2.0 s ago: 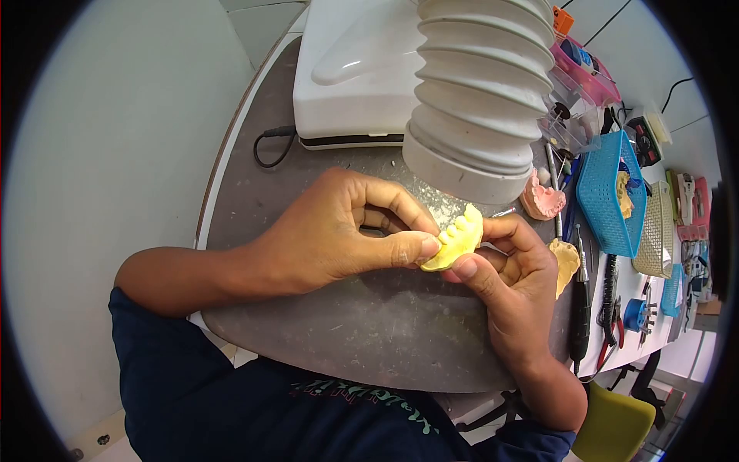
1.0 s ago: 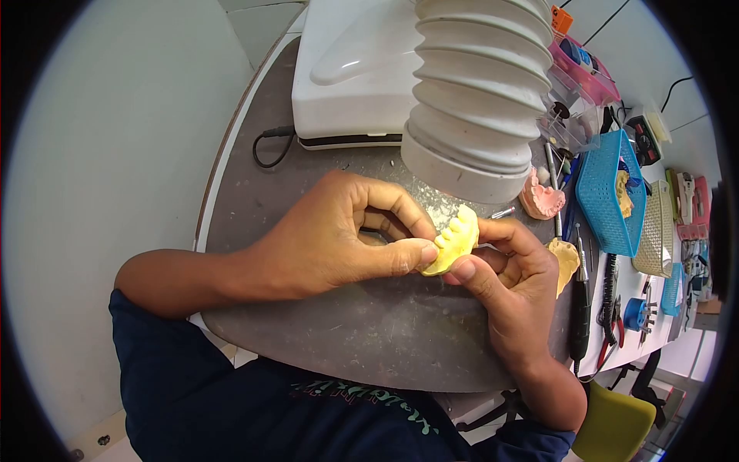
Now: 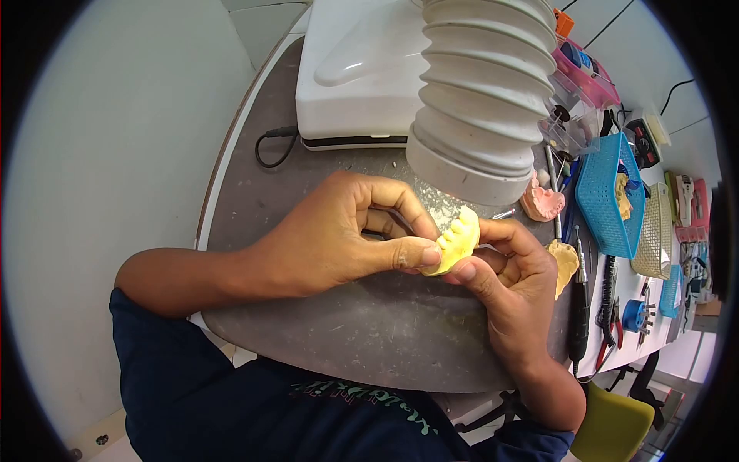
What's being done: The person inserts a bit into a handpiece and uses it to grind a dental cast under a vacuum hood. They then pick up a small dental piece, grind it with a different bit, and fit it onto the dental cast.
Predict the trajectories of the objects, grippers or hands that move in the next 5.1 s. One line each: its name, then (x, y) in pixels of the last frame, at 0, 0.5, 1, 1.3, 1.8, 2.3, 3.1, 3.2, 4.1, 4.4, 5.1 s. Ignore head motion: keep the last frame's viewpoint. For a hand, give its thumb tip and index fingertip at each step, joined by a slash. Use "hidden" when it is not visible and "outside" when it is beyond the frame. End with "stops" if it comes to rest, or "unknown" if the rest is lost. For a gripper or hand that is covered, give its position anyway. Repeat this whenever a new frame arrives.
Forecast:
yellow dental cast with teeth: (455, 243) (456, 237) (447, 244) (446, 248) (447, 249) (448, 250) (449, 254) (449, 254) (456, 229) (457, 237) (453, 260)
left hand: (431, 259)/(428, 243) (431, 250)/(444, 190) (438, 249)/(453, 204) (441, 258)/(455, 209) (438, 258)/(455, 210) (435, 240)/(452, 211) unknown
right hand: (455, 260)/(460, 224) (455, 268)/(481, 220) (471, 243)/(461, 232) (463, 255)/(455, 240) (467, 252)/(459, 237) (475, 257)/(467, 239) (471, 264)/(473, 244) (470, 265)/(471, 245) (453, 267)/(479, 228) (463, 264)/(491, 237) (431, 301)/(474, 220)

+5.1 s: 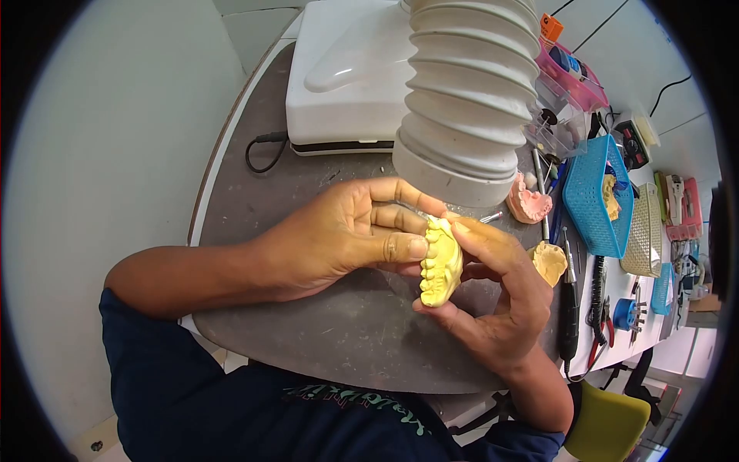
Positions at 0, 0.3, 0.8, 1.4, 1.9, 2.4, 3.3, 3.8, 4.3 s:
yellow dental cast with teeth: (441, 261) (441, 261) (435, 264) (437, 258) (434, 258) (435, 260) (435, 261) (439, 242) (443, 247)
left hand: (430, 243)/(443, 210) (424, 243)/(438, 212) (422, 250)/(436, 216) (417, 254)/(430, 209) (419, 248)/(431, 212) (416, 248)/(427, 214) (412, 255)/(442, 207) (412, 245)/(435, 206) (407, 244)/(428, 209)
right hand: (420, 302)/(460, 222) (419, 294)/(460, 224) (417, 288)/(445, 231) (421, 293)/(449, 224) (416, 286)/(445, 225) (418, 289)/(446, 229) (431, 303)/(457, 245) (447, 276)/(458, 224) (446, 289)/(461, 228)

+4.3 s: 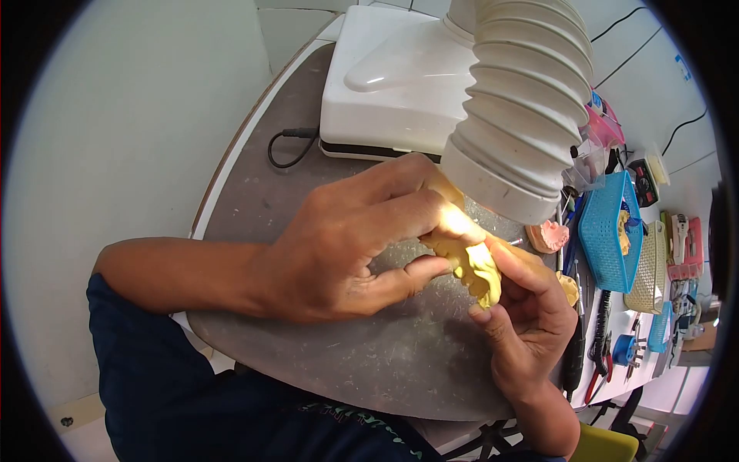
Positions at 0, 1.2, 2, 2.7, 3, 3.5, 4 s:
yellow dental cast with teeth: (473, 266) (458, 276) (461, 261) (464, 263) stops
left hand: (436, 260)/(465, 224) (444, 275)/(443, 275) (442, 257)/(431, 258) (436, 262)/(431, 264) (437, 263)/(433, 263) (437, 266)/(437, 259) (437, 268)/(439, 252)
right hand: (470, 311)/(494, 248) (467, 289)/(467, 247) (465, 276)/(469, 240) (464, 274)/(472, 244) (464, 273)/(471, 241) (469, 271)/(471, 241) (471, 269)/(483, 224)

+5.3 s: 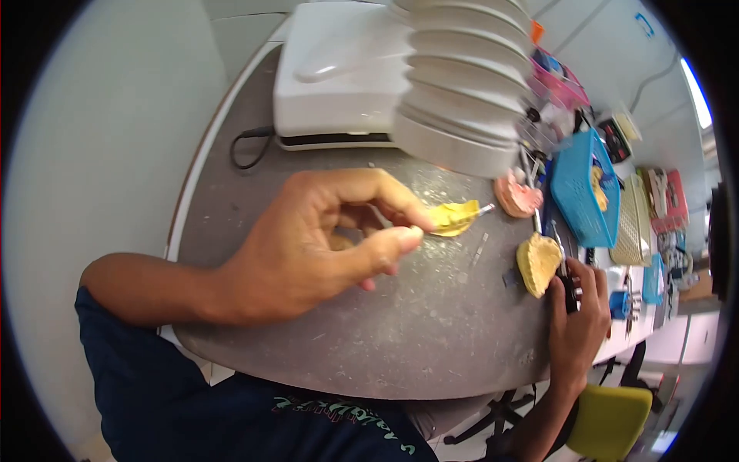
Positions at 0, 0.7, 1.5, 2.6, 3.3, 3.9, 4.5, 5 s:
small tooth crown: (417, 231) (404, 232) (392, 233) stops
black rotary handpiece: (568, 286) (585, 313) (572, 380) (566, 370) (565, 368) (563, 360) (566, 349) (549, 440)
metal grinding bit: hidden (573, 255) (573, 255) (613, 307) (620, 312) (604, 291) hidden hidden
metal grinding bit: (555, 231) (602, 233) (630, 313) (569, 295) stops
left hand: (411, 250)/(421, 233) (389, 243)/(411, 229) (546, 430)/(550, 392) (553, 422)/(557, 379) (549, 422)/(548, 380) (556, 414)/(553, 378) (562, 400)/(557, 367) (535, 431)/(554, 422)
right hand: (560, 280)/(573, 262) (594, 299)/(600, 279) (565, 395)/(582, 367) (627, 278)/(628, 250) (634, 304)/(633, 271) (618, 280)/(608, 265) (562, 342)/(578, 352) (618, 441)/(551, 455)

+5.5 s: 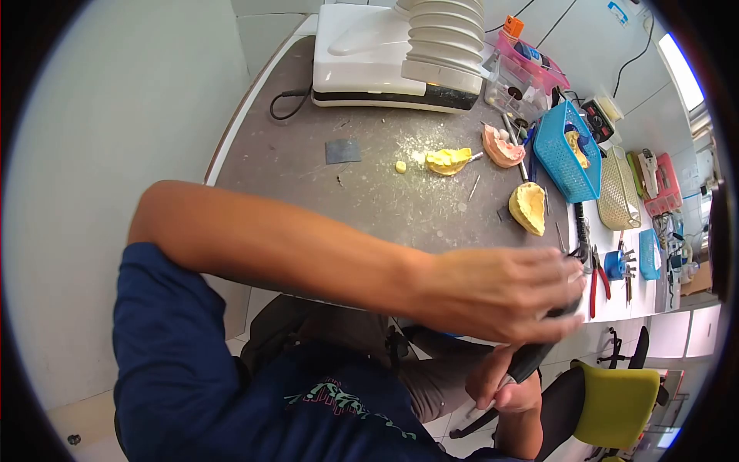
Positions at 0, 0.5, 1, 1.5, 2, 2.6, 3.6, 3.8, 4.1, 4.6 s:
small tooth crown: (401, 167) (411, 153) (421, 138) stops
black rotary handpiece: (531, 352) (509, 224) (480, 188) (505, 174) (505, 188) (503, 188) (498, 182) (498, 185) (497, 183) (494, 175)
metal grinding bit: hidden (502, 128) (515, 100) (452, 146) (434, 150) (432, 152) (431, 148) stops
left hand: (539, 320)/(580, 307) (402, 170)/(411, 152) (424, 130)/(426, 127) (422, 129)/(417, 131) stops
right hand: (512, 395)/(478, 394) (473, 172)/(489, 157) (445, 164)/(484, 144) (447, 169)/(455, 132) (439, 187)/(447, 157) (435, 190)/(448, 162) (436, 182)/(445, 159) (435, 187)/(444, 159) (436, 182)/(444, 156) (435, 180)/(442, 151)

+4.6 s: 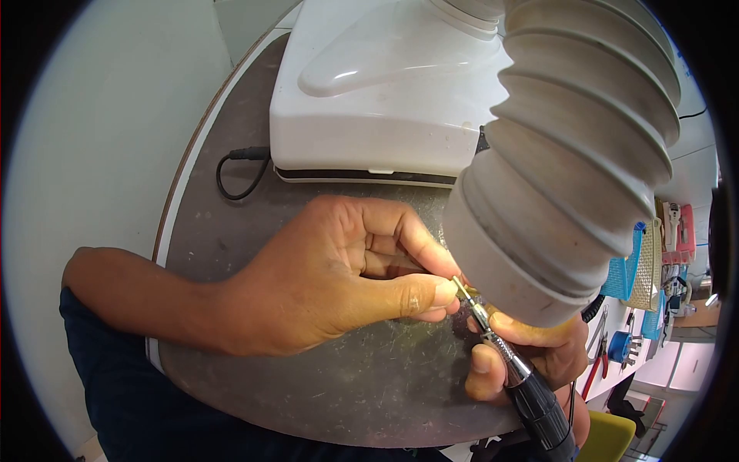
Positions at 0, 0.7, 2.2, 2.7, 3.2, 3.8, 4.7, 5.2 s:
yellow dental cast with teeth: (471, 287) (471, 287) (471, 287) (471, 287) (471, 287) (483, 287) (472, 311) (477, 305)
small tooth crown: (454, 286) (455, 285) hidden hidden hidden (454, 318) (461, 312) (467, 300)
black rotary handpiece: (531, 396) (530, 396) (530, 397) (531, 397) (550, 395) (511, 374) (528, 397) (553, 388)
right hand: (453, 365)/(475, 319) (453, 370)/(471, 319) (454, 365)/(472, 325) (454, 364)/(470, 328) (487, 355)/(522, 312) (488, 304)/(534, 301) (482, 317)/(535, 301) (498, 306)/(543, 289)

